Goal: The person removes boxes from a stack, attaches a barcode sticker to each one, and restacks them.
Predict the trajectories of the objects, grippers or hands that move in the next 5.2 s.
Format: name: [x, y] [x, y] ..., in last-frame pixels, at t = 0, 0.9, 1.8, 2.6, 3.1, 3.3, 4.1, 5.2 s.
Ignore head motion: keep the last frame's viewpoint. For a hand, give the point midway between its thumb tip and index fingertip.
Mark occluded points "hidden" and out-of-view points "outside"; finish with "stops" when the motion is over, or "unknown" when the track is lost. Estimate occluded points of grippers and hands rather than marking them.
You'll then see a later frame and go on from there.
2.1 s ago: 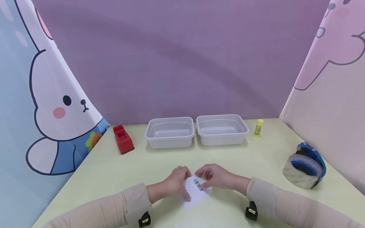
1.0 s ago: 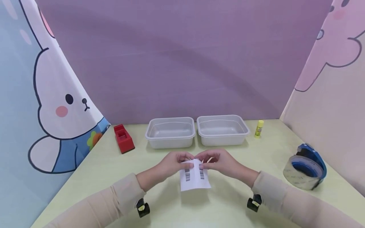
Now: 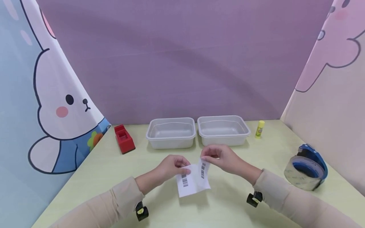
white sticker backing sheet: [193, 181] [187, 191] stops
barcode sticker: [203, 170] [191, 156] [173, 148] [171, 145] stops
barcode sticker: [185, 181] [178, 190] stops
left hand: [189, 170] [185, 167] [164, 149] stops
right hand: [200, 159] [198, 154] [179, 151] [177, 147] [177, 145] [177, 145] [177, 145] [173, 148]

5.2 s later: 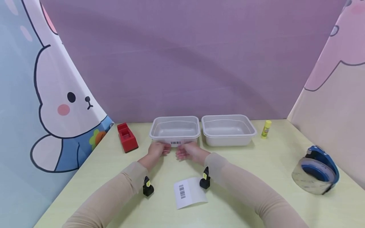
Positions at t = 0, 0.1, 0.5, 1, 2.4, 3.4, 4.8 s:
barcode sticker: [182, 191] [182, 191] [182, 191] [182, 191] [187, 190] [183, 195] [223, 158]
left hand: [168, 146] [167, 146] [165, 148] [172, 162] [184, 182] [182, 184] [192, 163]
right hand: [177, 148] [177, 149] [181, 149] [189, 152] [186, 181] [186, 188] [228, 162]

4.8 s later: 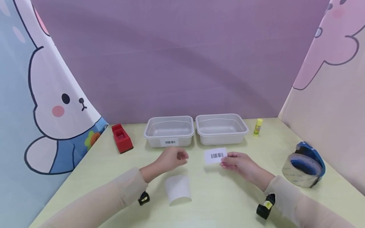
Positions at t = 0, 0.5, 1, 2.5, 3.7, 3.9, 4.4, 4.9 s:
barcode sticker: [216, 156] [223, 146] [224, 143] [222, 140] stops
left hand: [186, 161] [213, 150] [213, 148] [217, 143] [216, 145] [216, 145] [210, 147] [197, 139]
right hand: [221, 159] [227, 150] [228, 145] [227, 140] [228, 143] [228, 143] [231, 145] [238, 132]

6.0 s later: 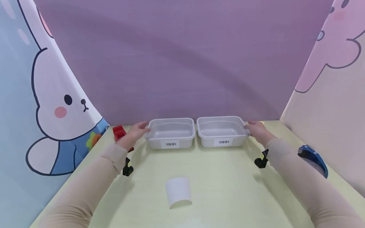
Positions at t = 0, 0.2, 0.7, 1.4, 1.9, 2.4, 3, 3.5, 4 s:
white plastic box: [222, 131] [223, 131] [224, 131] [217, 115] [194, 109] [174, 113] [169, 121] [169, 125] hidden
barcode sticker: [224, 142] [224, 142] [225, 142] [217, 125] [193, 120] [173, 124] [168, 131] [169, 136] hidden
left hand: [147, 126] [145, 130] [147, 134] stops
right hand: [247, 125] [245, 130] [248, 131] [242, 116] [219, 111] [200, 115] [194, 122] [192, 125] unknown

